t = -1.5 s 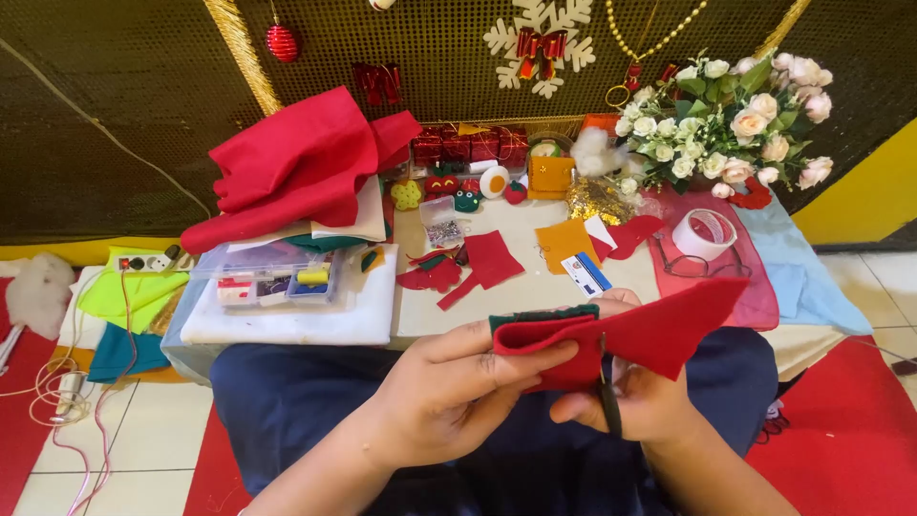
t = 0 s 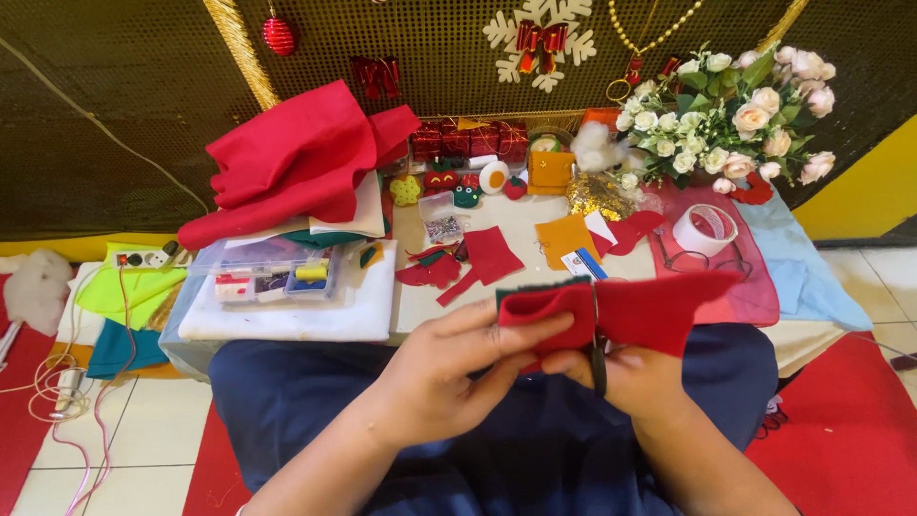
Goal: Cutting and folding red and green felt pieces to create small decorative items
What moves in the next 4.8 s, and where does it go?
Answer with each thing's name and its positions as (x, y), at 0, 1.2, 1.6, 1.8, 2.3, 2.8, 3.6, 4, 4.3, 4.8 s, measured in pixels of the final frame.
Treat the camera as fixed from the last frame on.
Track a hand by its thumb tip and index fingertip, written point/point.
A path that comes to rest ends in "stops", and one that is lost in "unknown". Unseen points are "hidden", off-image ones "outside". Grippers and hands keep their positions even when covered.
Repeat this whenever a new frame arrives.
black-handled scissors: (598, 344) (580, 273) (595, 276) (601, 259) (620, 240) (641, 241) (595, 284) (568, 285) (560, 281) (558, 300)
folded red felt rectangle: (546, 317) (480, 264) (490, 267) (496, 266) (530, 249) (581, 230) (539, 315) (508, 303) (504, 302) (508, 314)
green felt rectangle: (542, 287) hidden hidden hidden (515, 285) (507, 258) (490, 292) (492, 251) stops
red felt offcut: (659, 308) (555, 224) stops
left hand: (526, 352)/(562, 320) (460, 248)/(455, 222) (418, 249)/(465, 222) (434, 246)/(470, 228) (473, 276)/(484, 247) (476, 263)/(471, 256) (475, 320)/(470, 280) (495, 304)/(480, 257) (488, 303)/(479, 285) (488, 309)/(474, 295)
right hand: (551, 364)/(547, 298) (513, 290)/(566, 248) (523, 275)/(587, 248) (544, 259)/(594, 243) (567, 237)/(590, 234) (608, 232)/(621, 233) (566, 311)/(575, 276) (535, 306)/(552, 277) (526, 301)/(547, 274) (532, 319)/(552, 292)

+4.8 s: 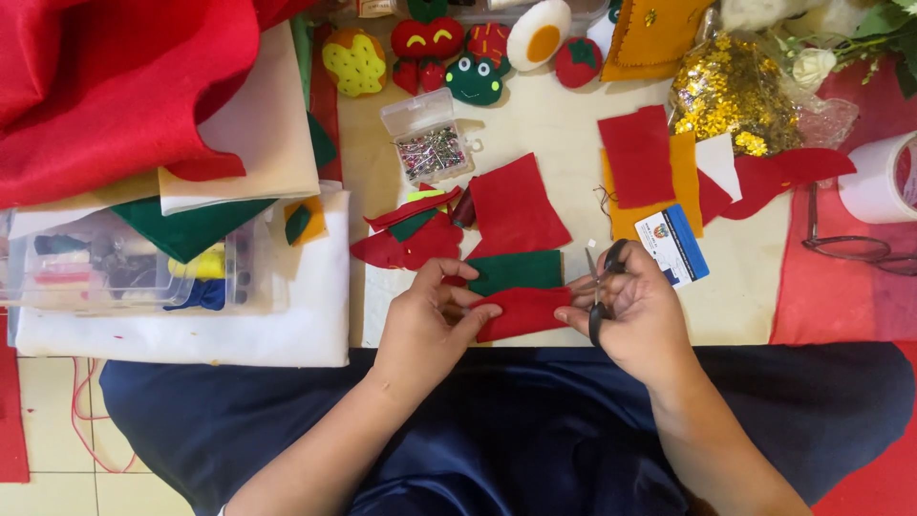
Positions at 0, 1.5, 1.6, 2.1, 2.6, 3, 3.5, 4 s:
black-handled scissors: (602, 290) (602, 305) (597, 303) (593, 313) (687, 251) (703, 274) (543, 331) (534, 324)
folded red felt rectangle: (523, 312) (517, 314) (517, 313) (514, 317) (518, 311) (525, 353) (525, 411) (524, 408)
printed plastic card: (672, 245) (672, 245) (672, 245) (672, 245) (662, 252) (626, 277) (509, 289) (504, 291)
left hand: (494, 313)/(473, 281) (461, 295)/(456, 281) (471, 303)/(460, 277) (459, 293)/(455, 278) (488, 326)/(479, 322) (495, 365)/(490, 366) (493, 454)/(493, 435) (494, 447)/(494, 430)
right hand: (557, 315)/(595, 275) (560, 326)/(586, 296) (556, 320)/(587, 290) (558, 328)/(582, 303) (652, 273)/(716, 235) (664, 289)/(726, 255) (531, 314)/(521, 296) (511, 325)/(516, 278)

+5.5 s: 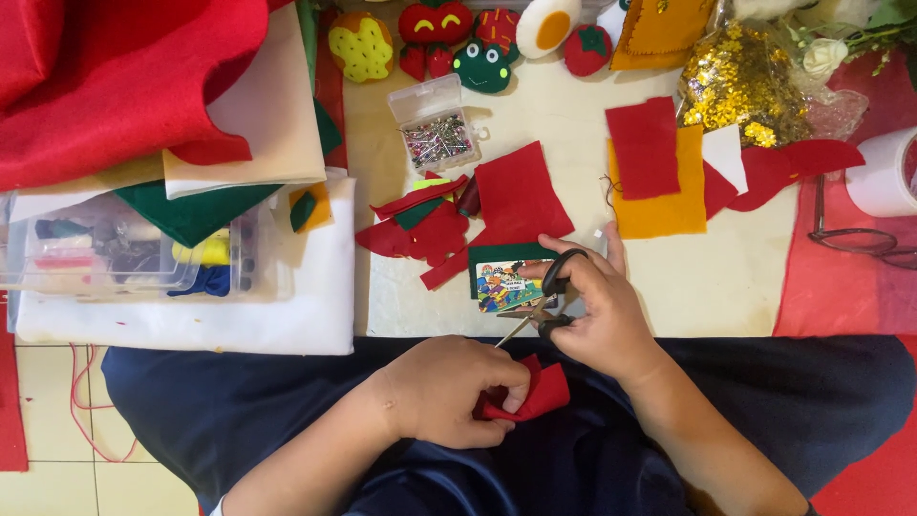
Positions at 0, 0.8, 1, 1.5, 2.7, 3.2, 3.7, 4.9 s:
black-handled scissors: (542, 305) (540, 305) (543, 307) (637, 340) (642, 356) (645, 329) (657, 336) (641, 308)
folded red felt rectangle: (533, 391) (533, 391) (531, 390) (524, 352) (490, 302) (504, 313) (510, 316) (527, 319)
left hand: (501, 431)/(502, 412) (501, 431)/(502, 411) (499, 426)/(497, 406) (505, 373)/(480, 317) (508, 327)/(484, 283) (514, 326)/(505, 295) (521, 337)/(516, 311) (492, 312)/(519, 297)
right hand: (531, 315)/(529, 274) (530, 312)/(528, 271) (525, 317)/(525, 268) (600, 442)/(586, 281) (542, 368)/(619, 324) (563, 323)/(617, 302) (569, 322)/(630, 304) (563, 319)/(619, 292)

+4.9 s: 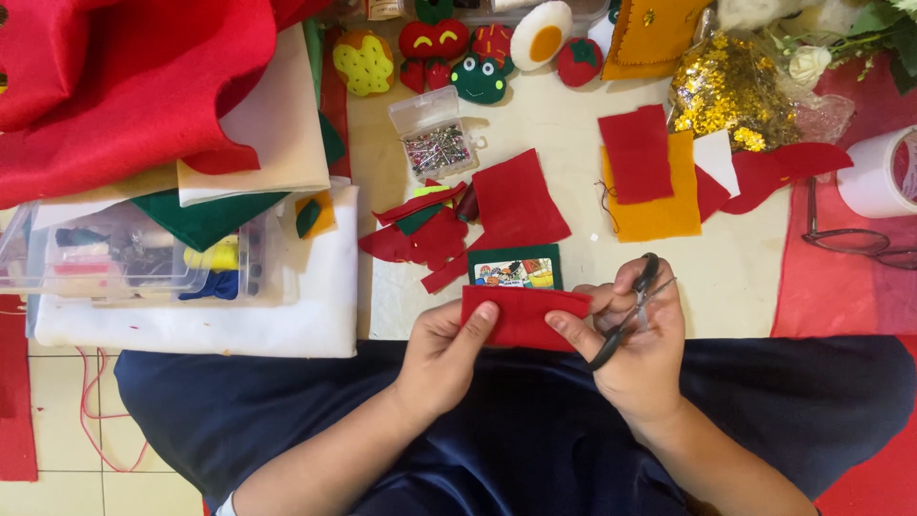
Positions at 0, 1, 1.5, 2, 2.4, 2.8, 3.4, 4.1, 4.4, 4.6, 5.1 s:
black-handled scissors: (635, 307) (624, 289) (637, 297) (636, 299) (599, 363) (688, 355) (726, 464) (673, 451) (670, 437) (830, 462) (788, 418)
folded red felt rectangle: (524, 318) (395, 231) (532, 301) (524, 304) (524, 351) (544, 385) (601, 466) (616, 508) (608, 487) (608, 496) (577, 406)
left hand: (490, 312)/(517, 298) (358, 257)/(309, 215) (499, 309)/(469, 262) (511, 319)/(530, 293) (544, 389)/(558, 382) (532, 368)/(572, 373) (531, 436)/(624, 453) (564, 478)/(661, 510) (548, 459)/(651, 486) (577, 471)/(586, 460) (551, 410)/(501, 338)
right hand: (559, 319)/(612, 291) (553, 296)/(612, 279) (555, 305)/(619, 281) (558, 313)/(617, 282) (557, 371)/(589, 331) (586, 384)/(664, 328) (640, 504)/(709, 447) (609, 506)/(727, 480) (618, 483)/(752, 473) outside/(725, 420) (630, 411)/(724, 363)

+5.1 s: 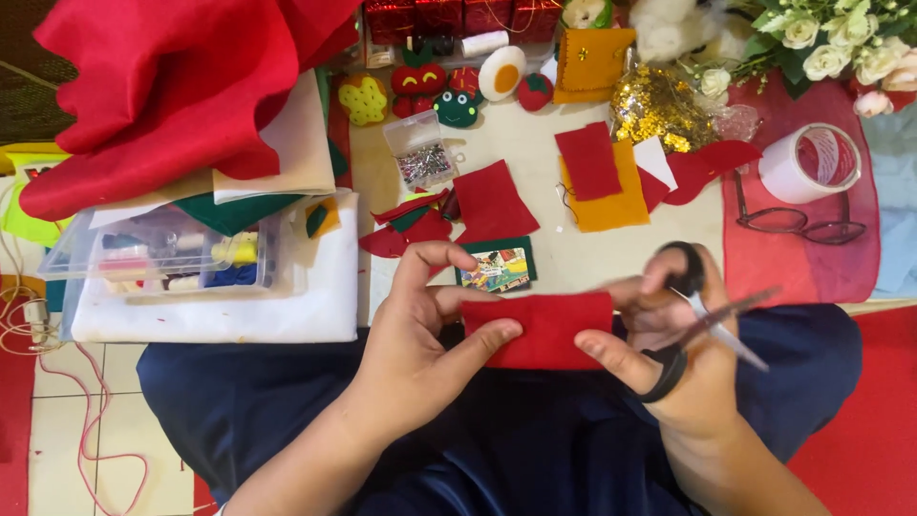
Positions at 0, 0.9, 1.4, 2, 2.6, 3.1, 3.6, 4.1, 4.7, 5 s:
black-handled scissors: (701, 321) (684, 320) (677, 315) (682, 373) (692, 369) (585, 364) (579, 359) (576, 364) (720, 447) (724, 438)
folded red felt rectangle: (537, 330) (526, 310) (530, 314) (514, 323) (496, 332) (501, 345) (493, 346) (488, 346) (540, 439) (547, 407)
left hand: (514, 327)/(472, 273) (479, 334)/(477, 360) (526, 367)/(529, 282) (526, 361)/(486, 270) (517, 356)/(466, 283) (524, 366)/(491, 300) (517, 368)/(480, 308) (511, 366)/(472, 306) (356, 332)/(464, 325) (519, 430)/(552, 371)
right hand: (584, 338)/(650, 288) (570, 322)/(607, 325) (572, 317)/(629, 295) (562, 347)/(632, 331) (575, 390)/(620, 328) (529, 423)/(612, 379) (527, 412)/(617, 380) (526, 409)/(622, 375) (600, 414)/(691, 399) (695, 443)/(671, 399)

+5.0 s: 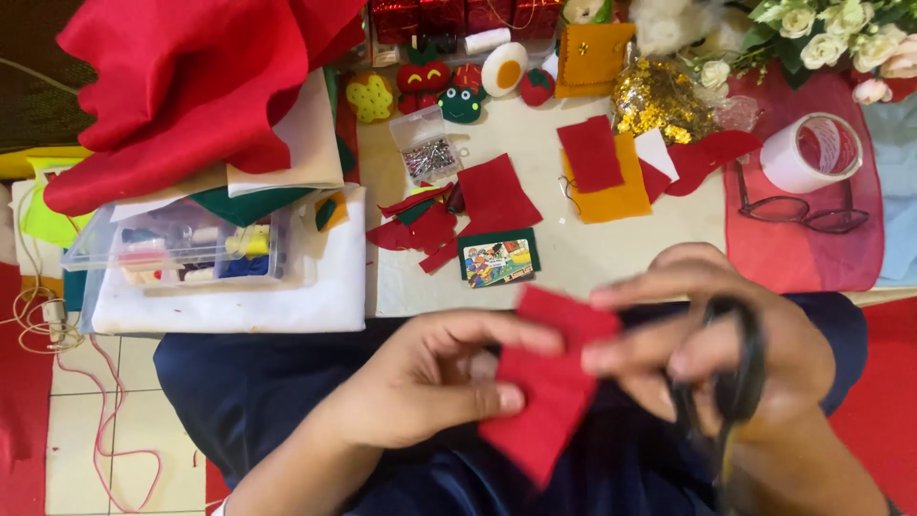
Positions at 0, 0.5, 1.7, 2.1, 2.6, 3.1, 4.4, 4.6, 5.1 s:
black-handled scissors: (716, 401) (665, 358) (679, 369) (575, 360) (577, 352) (629, 399) (724, 296) (754, 301) (701, 301)
folded red felt rectangle: (547, 380) (501, 321) (507, 318) (471, 315) (483, 333) (476, 345) (544, 339) (553, 307) (510, 290)
left hand: (521, 405)/(553, 348) (514, 361)/(517, 301) (517, 350)/(514, 269) (501, 333)/(468, 260) (517, 359)/(501, 305) (475, 326)/(425, 212) (512, 322)/(514, 303) (480, 371)/(434, 340) (530, 341)/(512, 254)
right hand: (690, 409)/(665, 365) (550, 362)/(623, 318) (567, 365)/(637, 321) (526, 376)/(555, 366) (562, 374)/(572, 365) (511, 381)/(595, 338) (590, 331)/(608, 299) (608, 312)/(634, 284) (573, 314)/(591, 292)

